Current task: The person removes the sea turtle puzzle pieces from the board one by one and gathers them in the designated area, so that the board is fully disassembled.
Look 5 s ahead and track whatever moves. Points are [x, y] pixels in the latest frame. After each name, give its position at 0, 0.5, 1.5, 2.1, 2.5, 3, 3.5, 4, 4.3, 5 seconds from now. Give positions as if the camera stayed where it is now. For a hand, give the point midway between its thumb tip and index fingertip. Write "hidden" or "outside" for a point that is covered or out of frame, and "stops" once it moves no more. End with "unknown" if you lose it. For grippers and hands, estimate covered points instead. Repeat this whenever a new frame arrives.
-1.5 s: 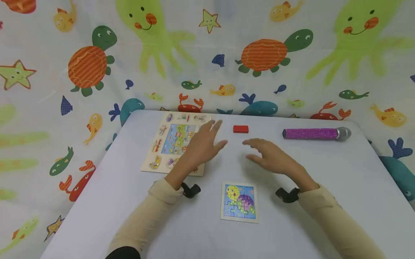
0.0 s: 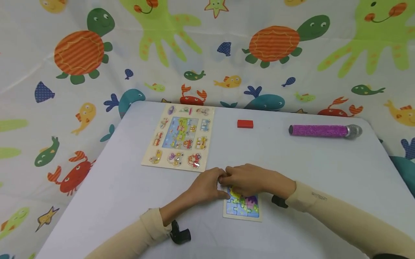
blue corner jigsaw piece with yellow face: hidden hidden hidden [242, 171] [255, 163] stops
yellow and blue edge jigsaw piece: [242, 191] [242, 191] [242, 191] [242, 191] [242, 191] [242, 191] [242, 191] [240, 190] [240, 190] [272, 164]
right hand: [223, 188] [225, 189] [228, 193] [239, 171] [250, 161] [243, 171] [235, 193] [235, 192] [234, 189] [267, 160]

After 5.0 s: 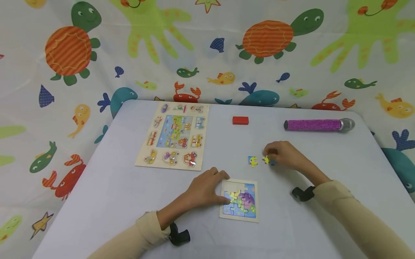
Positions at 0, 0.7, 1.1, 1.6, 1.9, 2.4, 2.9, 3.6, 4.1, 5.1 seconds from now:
blue corner jigsaw piece with purple tip: [250, 189] [250, 189] [250, 189] [250, 189] [250, 189] [250, 189] [250, 189] [249, 187] [254, 179] [276, 168]
right hand: [263, 157] [245, 181] [244, 191] [243, 191] [242, 192] [242, 191] [241, 192] [242, 191] [254, 175] [264, 162]

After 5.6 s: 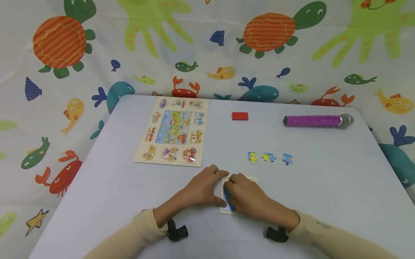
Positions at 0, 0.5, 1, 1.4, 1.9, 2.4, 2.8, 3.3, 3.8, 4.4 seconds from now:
blue edge jigsaw piece with yellow flipper: [228, 193] [229, 190] [249, 168] [253, 169] stops
yellow, green and purple jigsaw piece: [239, 195] [239, 195] [239, 195] [239, 195] [239, 195] [239, 193] [239, 193] [241, 193] [270, 171] [269, 170]
right hand: [226, 195] [225, 194] [244, 169] [250, 169] [238, 186] [236, 196] [235, 195] [239, 194] [268, 169] [267, 169]

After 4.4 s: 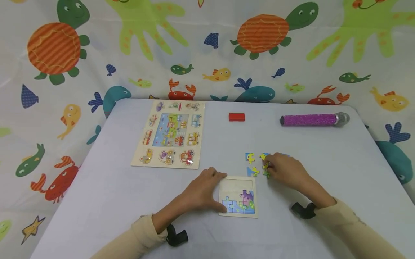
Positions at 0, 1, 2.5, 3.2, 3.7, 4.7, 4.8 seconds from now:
purple shell jigsaw piece: [248, 196] [248, 196] [246, 195] [242, 197] [242, 199] [284, 171] [284, 171]
right hand: [264, 169] [263, 162] [244, 195] [240, 196] [240, 203] [281, 172] [280, 171]

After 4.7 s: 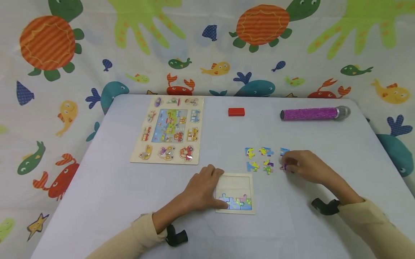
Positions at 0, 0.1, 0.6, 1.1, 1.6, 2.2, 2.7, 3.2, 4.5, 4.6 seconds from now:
small square wooden puzzle board: [235, 193] [235, 193] [235, 193] [234, 193] [232, 193] [228, 196] stops
light blue corner jigsaw piece: [224, 202] [224, 202] [224, 202] [223, 201] [225, 194] [252, 181] stops
blue edge jigsaw piece with green patch: [234, 206] [234, 206] [234, 206] [234, 206] [234, 206] [234, 206] [234, 206] [234, 206] [223, 207] [231, 198]
left hand: [222, 190] [222, 190] [222, 190] [220, 192] [218, 193] [212, 196] stops
right hand: [281, 167] [281, 166] [244, 190] [223, 202] [226, 194] [250, 179] [250, 178] [228, 202] [226, 204] [233, 196]

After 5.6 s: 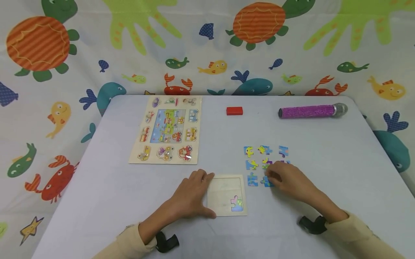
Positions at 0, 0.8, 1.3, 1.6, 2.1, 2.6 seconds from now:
blue, pink and green corner jigsaw piece: [237, 205] [235, 206] [272, 179] [287, 181] stops
right hand: [265, 179] [234, 206] [267, 179] [285, 178] stops

